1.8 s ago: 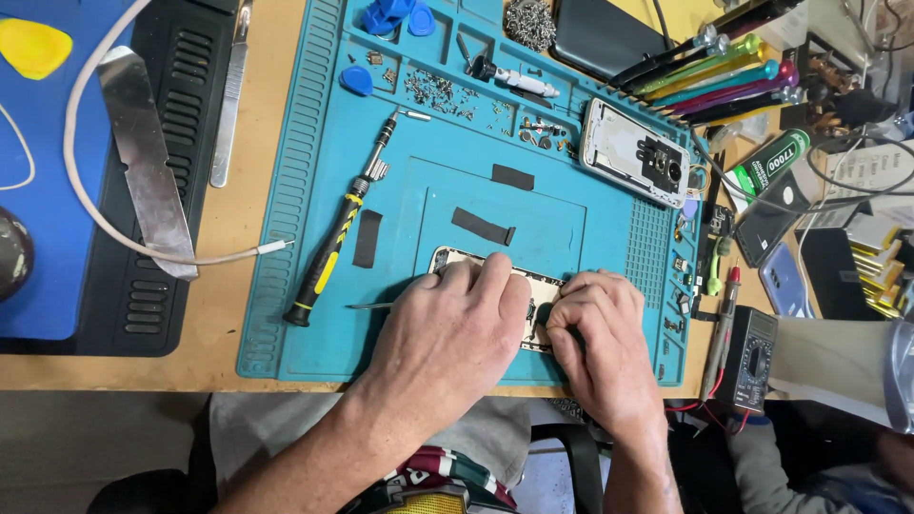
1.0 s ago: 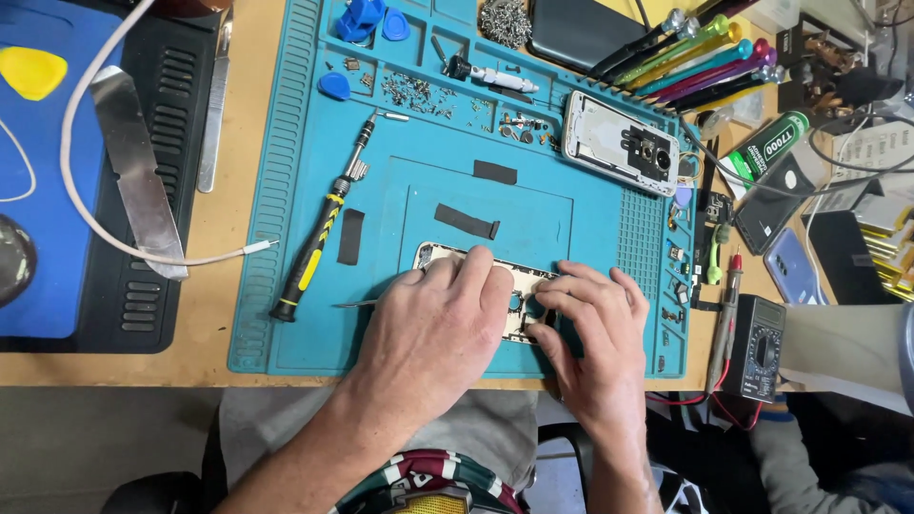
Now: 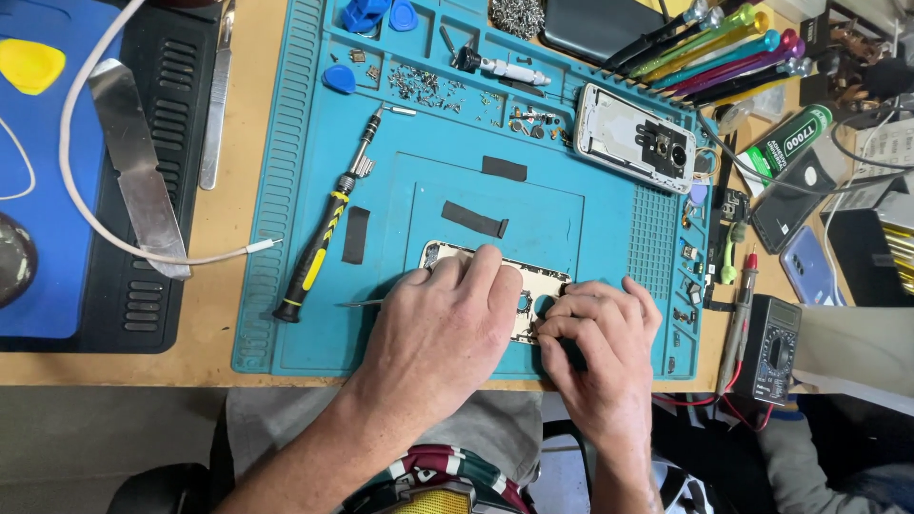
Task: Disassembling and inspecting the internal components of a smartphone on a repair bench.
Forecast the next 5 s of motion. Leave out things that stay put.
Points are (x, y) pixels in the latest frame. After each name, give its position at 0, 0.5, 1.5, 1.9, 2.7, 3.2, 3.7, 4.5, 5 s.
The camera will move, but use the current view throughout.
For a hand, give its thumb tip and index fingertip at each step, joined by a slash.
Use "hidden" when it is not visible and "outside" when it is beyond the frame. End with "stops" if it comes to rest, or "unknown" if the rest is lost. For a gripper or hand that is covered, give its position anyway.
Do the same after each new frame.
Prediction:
cream phone back cover: (517, 296) (518, 294) (520, 297) (525, 297) (525, 303) (525, 305) (525, 307) (533, 306) (540, 302)
left hand: (472, 277)/(489, 302) (475, 275)/(489, 305) (480, 273)/(489, 305) (469, 287)/(494, 305) (461, 293)/(501, 293) (452, 301)/(501, 295) (466, 292)/(503, 296) (486, 291)/(507, 296) (520, 297)/(515, 294)
right hand: (542, 328)/(546, 334) (547, 341)/(549, 348) (609, 354)/(596, 378) (632, 312)/(637, 320) (656, 299)/(643, 287) (620, 307)/(631, 303) (653, 305)/(639, 291) (610, 298)/(609, 274) (648, 302)/(621, 274)

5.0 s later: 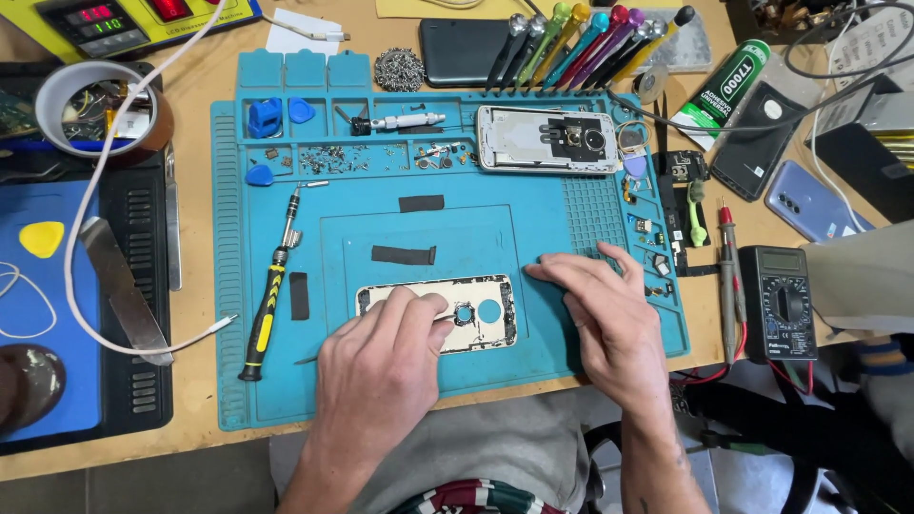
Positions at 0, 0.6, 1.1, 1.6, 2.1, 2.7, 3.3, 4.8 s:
cream phone back cover: (450, 316) (443, 320) (443, 304) (452, 303) (472, 315) (471, 304) (495, 302) (467, 299)
thin metal pry tool: (314, 358) (443, 321) (437, 311) (434, 357) (429, 421) (397, 375) (527, 436) (399, 358)
left hand: (445, 314)/(438, 313) (428, 319)/(437, 320) (430, 312)/(431, 305) (432, 323)/(446, 317) (407, 452)/(442, 450) (463, 358)/(456, 350) (505, 476)/(459, 489) (422, 332)/(415, 339)
right hand: (572, 290)/(538, 269) (552, 296)/(539, 286) (566, 287)/(548, 278) (585, 289)/(561, 261) (586, 305)/(563, 283) (497, 359)/(504, 278) (566, 385)/(557, 391) (492, 350)/(485, 297)

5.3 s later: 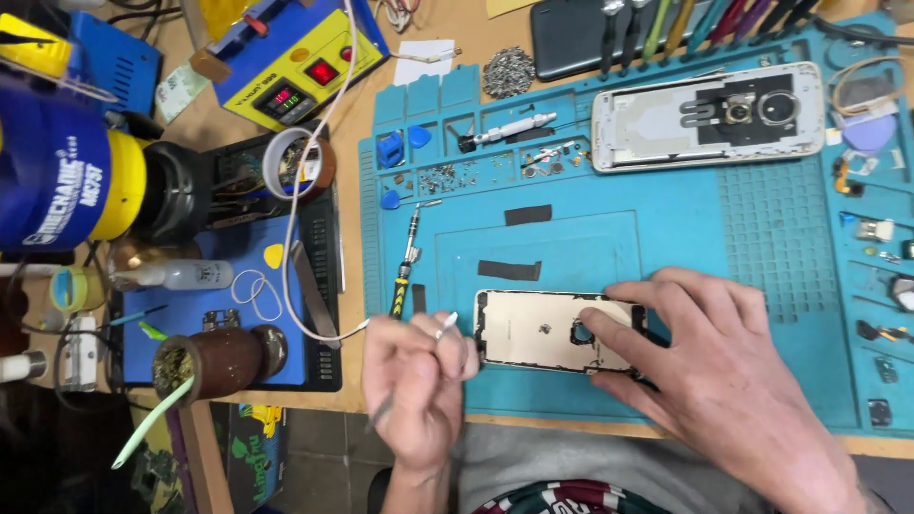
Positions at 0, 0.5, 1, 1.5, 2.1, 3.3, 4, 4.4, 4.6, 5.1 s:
thin metal pry tool: (410, 371) (512, 417) stops
left hand: (431, 352)/(434, 353) (536, 364)/(537, 372) (532, 361)/(537, 366) (530, 364)/(535, 377) stops

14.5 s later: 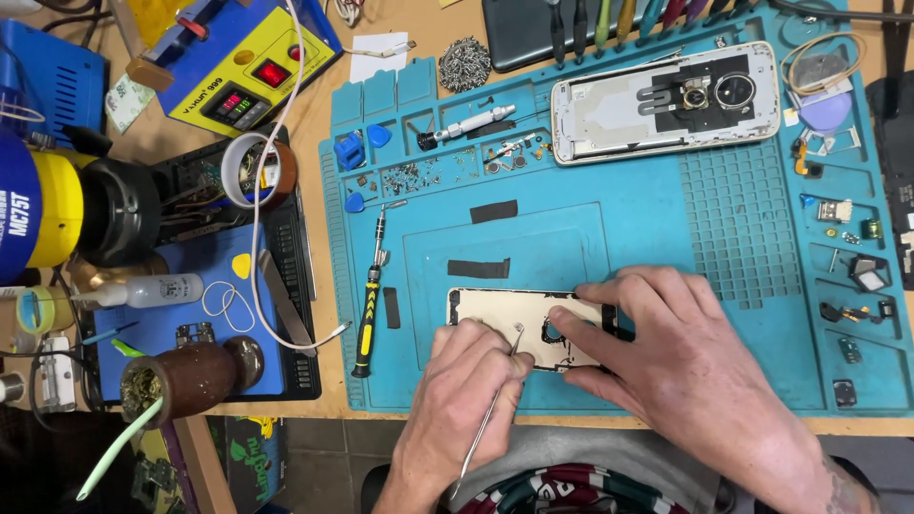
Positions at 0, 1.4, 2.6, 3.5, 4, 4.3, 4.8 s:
cream phone back cover: (531, 330) (527, 329) (498, 332) (509, 318) stops
thin metal pry tool: (486, 415) (449, 427) (419, 407) (423, 414) (423, 421) stops
left hand: (516, 360)/(518, 372) (484, 380)/(487, 380) (419, 375)/(442, 378) (434, 373)/(447, 371) (431, 376)/(450, 373) (433, 376)/(452, 373) (440, 373)/(453, 373)
right hand: (567, 372)/(560, 323) (566, 372)/(552, 319) (526, 381)/(494, 342) (533, 384)/(503, 333) stops

